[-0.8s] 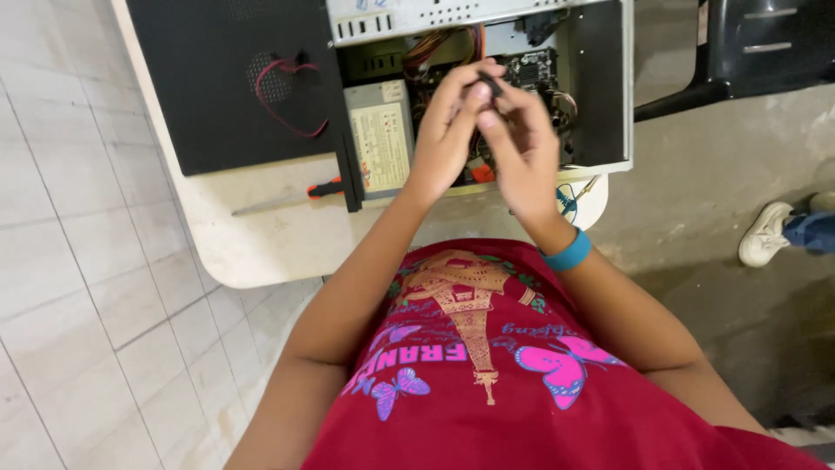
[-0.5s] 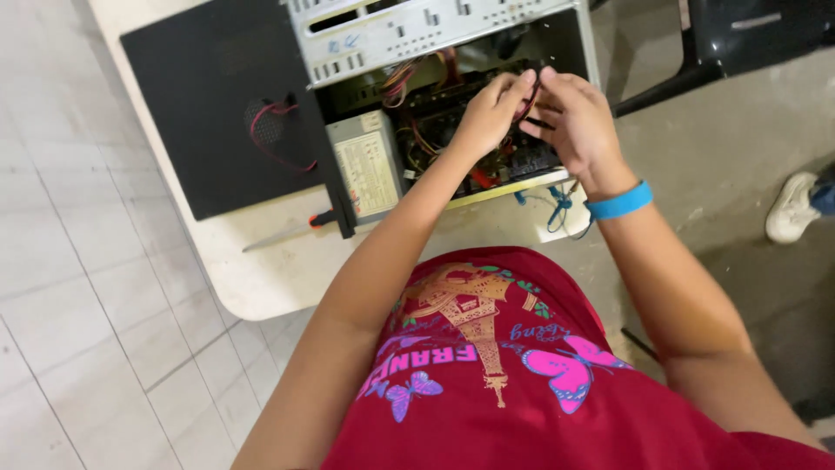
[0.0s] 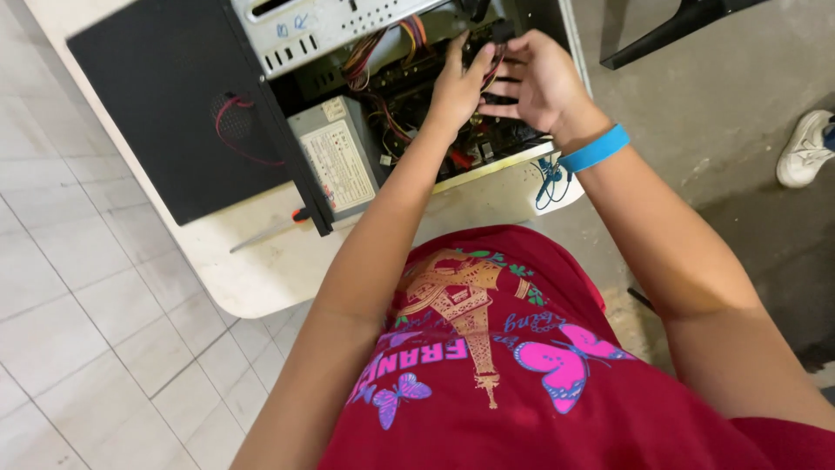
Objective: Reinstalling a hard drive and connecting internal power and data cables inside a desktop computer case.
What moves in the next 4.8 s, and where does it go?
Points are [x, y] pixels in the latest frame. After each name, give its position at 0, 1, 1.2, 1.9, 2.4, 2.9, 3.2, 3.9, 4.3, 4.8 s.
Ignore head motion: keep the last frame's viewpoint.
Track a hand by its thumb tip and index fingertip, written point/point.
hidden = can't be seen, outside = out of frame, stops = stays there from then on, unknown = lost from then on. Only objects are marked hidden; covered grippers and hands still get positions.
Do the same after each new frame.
power cable with black connector: [496, 59] [478, 60] [475, 59] [474, 48] [472, 54] [467, 55] [463, 59] [480, 61] [478, 58] [482, 65]
left hand: [489, 47]/[469, 32] [467, 37]/[479, 24] [462, 37]/[474, 25] [464, 1]/[481, 33] outside/[489, 12] outside/[475, 25] outside/[505, 11] [463, 33]/[453, 37] [472, 3]/[484, 6] [477, 1]/[485, 0]
right hand: [511, 46]/[497, 57] [483, 28]/[476, 34] [478, 27]/[473, 33] [480, 18]/[477, 28] [479, 23]/[477, 32] [474, 19]/[474, 34] [475, 18]/[474, 32] [478, 19]/[476, 32] [491, 29]/[479, 38] [477, 35]/[492, 29]

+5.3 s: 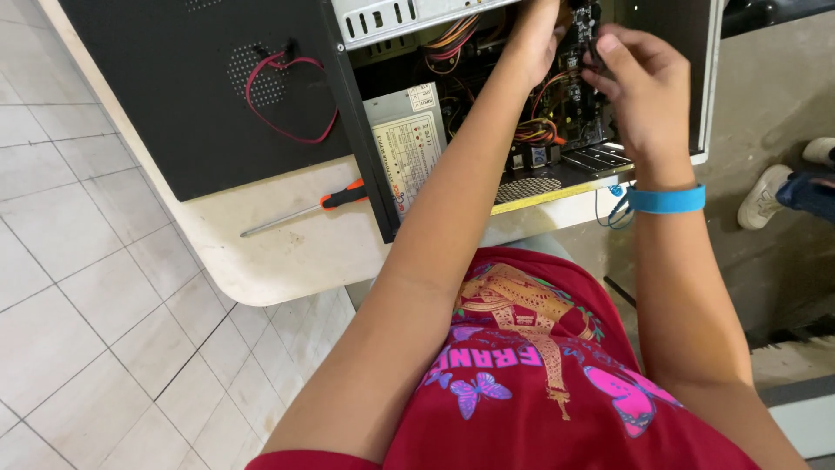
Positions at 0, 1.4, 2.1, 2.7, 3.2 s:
left hand: outside outside outside [595, 9]/[582, 4] unknown
right hand: [605, 43]/[598, 37] [604, 26]/[608, 39] [603, 24]/[606, 42] [617, 19]/[613, 31] [615, 11]/[612, 21]

